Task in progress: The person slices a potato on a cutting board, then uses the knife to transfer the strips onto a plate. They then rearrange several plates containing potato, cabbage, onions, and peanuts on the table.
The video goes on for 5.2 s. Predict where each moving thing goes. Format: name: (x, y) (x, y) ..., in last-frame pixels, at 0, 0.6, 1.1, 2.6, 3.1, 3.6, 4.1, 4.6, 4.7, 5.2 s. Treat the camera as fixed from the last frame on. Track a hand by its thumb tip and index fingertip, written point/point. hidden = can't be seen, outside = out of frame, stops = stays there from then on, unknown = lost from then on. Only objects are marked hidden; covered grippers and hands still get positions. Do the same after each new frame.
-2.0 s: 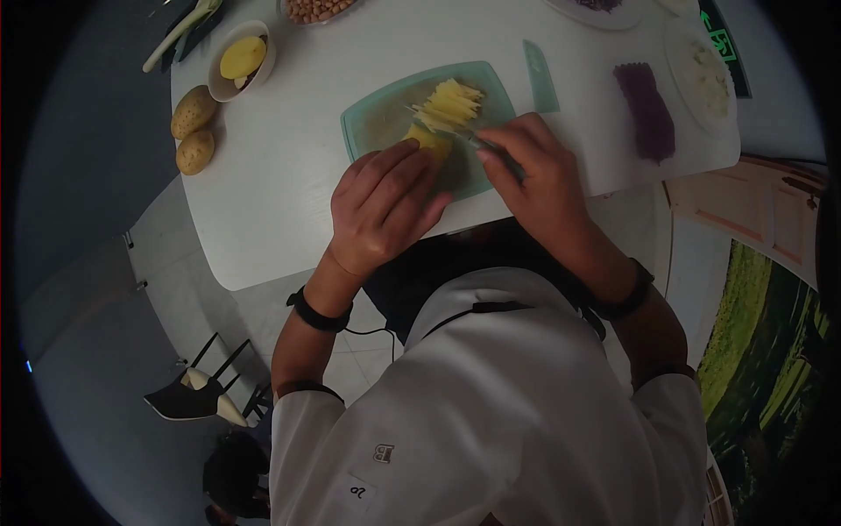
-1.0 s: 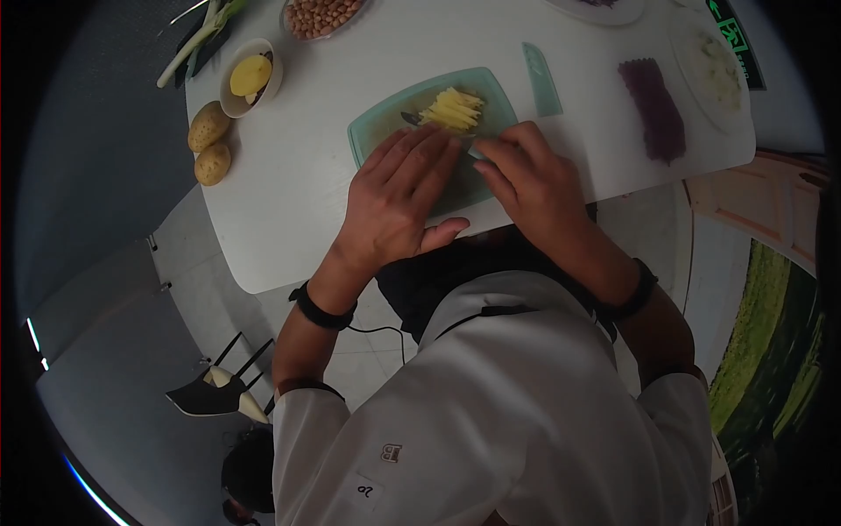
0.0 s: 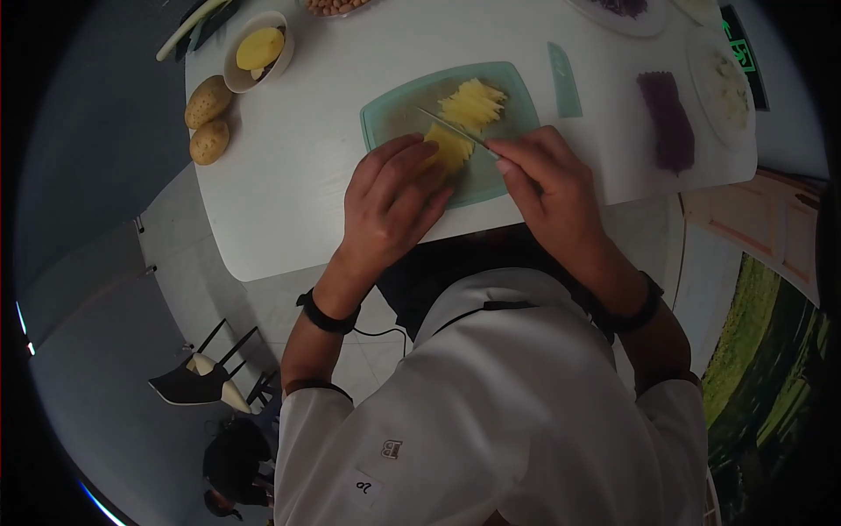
left hand: (437, 186)/(437, 167) (441, 180)/(442, 164) (409, 202)/(417, 180) (426, 197)/(452, 167) stops
right hand: (501, 162)/(494, 143) (500, 168)/(492, 149) (498, 167)/(491, 148) (501, 181)/(486, 159) (500, 182)/(487, 160) (492, 170)/(483, 148) (501, 184)/(487, 160) stops

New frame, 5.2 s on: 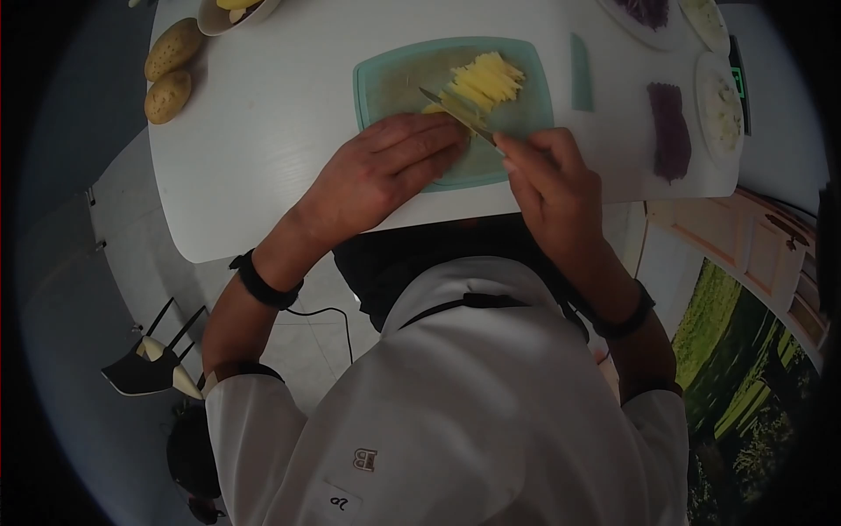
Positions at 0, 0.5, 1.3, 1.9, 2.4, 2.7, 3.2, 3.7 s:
right hand: (505, 164)/(498, 138) (503, 172)/(497, 146) (503, 171)/(496, 147) (491, 145)/(489, 123) (507, 152)/(501, 132) (509, 151)/(502, 131) (505, 160)/(503, 138) (497, 172)/(494, 146)

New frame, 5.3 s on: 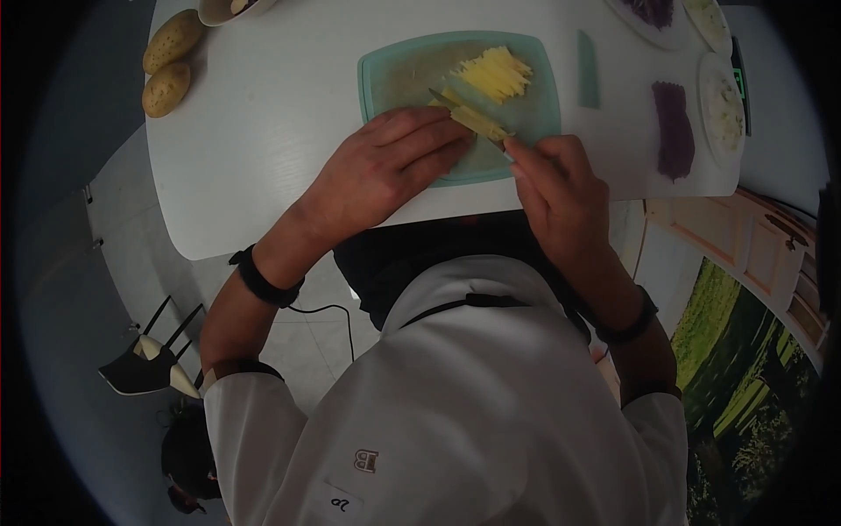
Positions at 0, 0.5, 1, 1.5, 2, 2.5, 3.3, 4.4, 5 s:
small knife with teal handle: (486, 131) (471, 113) (488, 97) (487, 105) (496, 99) (503, 103) (518, 103) (484, 111) (485, 113)
stack of peeled potato slices: (444, 108) (444, 108) (444, 108) (444, 108) (444, 108) (444, 108) (444, 108) (437, 135) (437, 135)
right hand: (512, 172)/(508, 145) (495, 152)/(494, 127) (522, 124)/(515, 114) (511, 136)/(514, 115) (518, 135)/(528, 108) (514, 137)/(527, 114) (535, 144)/(540, 119) (507, 146)/(508, 124) (506, 147)/(507, 125)

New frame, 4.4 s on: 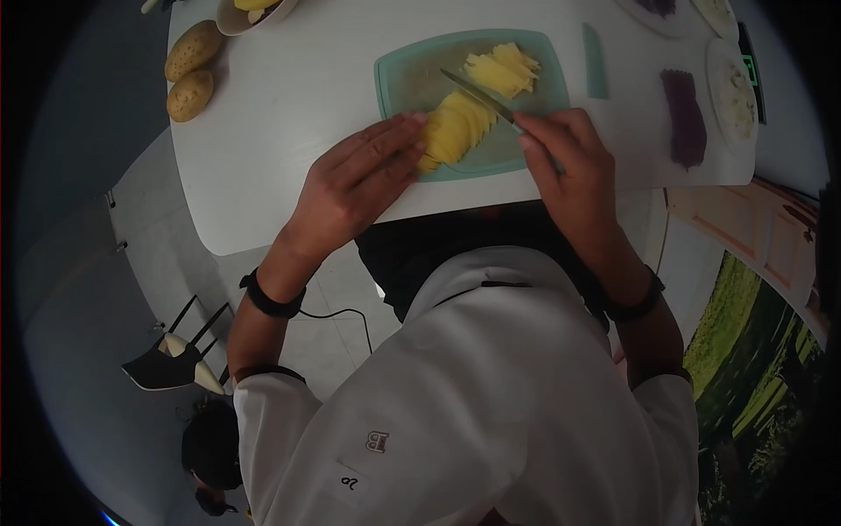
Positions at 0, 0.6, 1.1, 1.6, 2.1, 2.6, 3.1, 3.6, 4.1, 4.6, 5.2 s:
small knife with teal handle: (495, 107) (497, 108) (495, 105) (496, 110) (506, 112) (495, 125) (503, 120) (491, 117) (487, 113) (490, 115) (487, 121)
stack of peeled potato slices: (452, 130) (452, 130) (446, 131) (452, 123) (459, 117) (460, 118) (450, 107) stops
left hand: (406, 171)/(420, 143) (416, 166)/(425, 136) (461, 167)/(380, 88) (462, 150)/(412, 94) (480, 137)/(428, 79) (482, 129)/(443, 78) (439, 187)/(427, 126) (421, 171)/(462, 142) (424, 166)/(467, 139) (429, 166)/(476, 135) (437, 176)/(479, 136)
right hand: (519, 139)/(519, 117) (519, 140)/(518, 119) (526, 137)/(520, 115) (519, 140)/(518, 118) (529, 136)/(523, 113) (515, 148)/(511, 128) (523, 140)/(517, 119) (517, 143)/(516, 121) (514, 146)/(511, 125) (517, 143)/(512, 117) (513, 157)/(509, 135)

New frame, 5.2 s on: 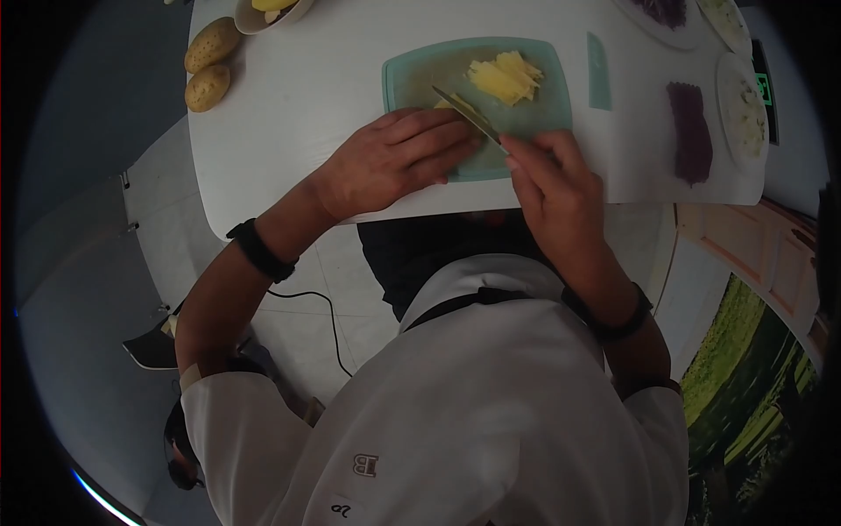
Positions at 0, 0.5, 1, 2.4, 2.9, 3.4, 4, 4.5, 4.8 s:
right hand: (510, 164)/(506, 141) (505, 157)/(503, 137) (514, 152)/(508, 130) (511, 150)/(507, 130) (522, 173)/(515, 150) (515, 166)/(509, 144) (518, 169)/(510, 145) (515, 167)/(509, 147) (505, 146)/(501, 125)

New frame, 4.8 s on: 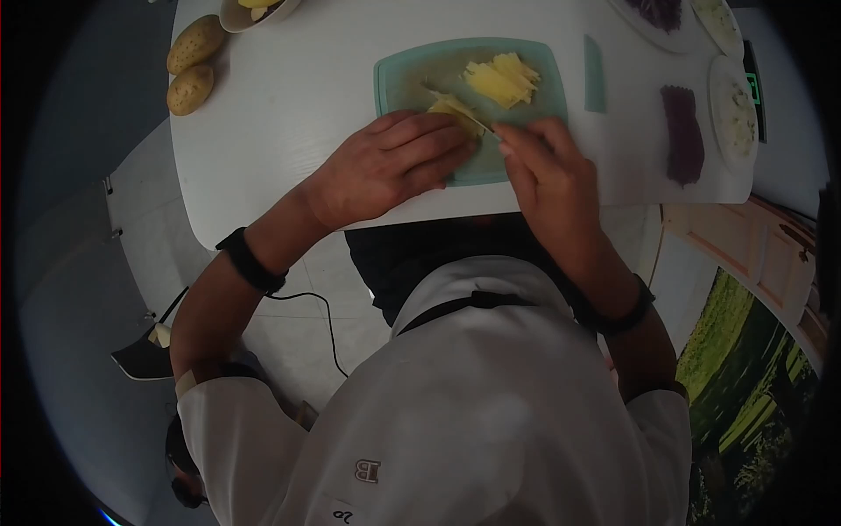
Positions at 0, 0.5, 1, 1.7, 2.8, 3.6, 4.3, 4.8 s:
small knife with teal handle: (477, 122) (483, 136) (485, 122) (487, 133) (486, 138) (486, 125) (488, 131) (487, 135)
right hand: (503, 150)/(499, 129) (509, 168)/(505, 147) (513, 148)/(508, 129) (517, 161)/(511, 142) (514, 170)/(508, 150) (511, 151)/(506, 132) (516, 156)/(507, 139) (516, 157)/(506, 140)

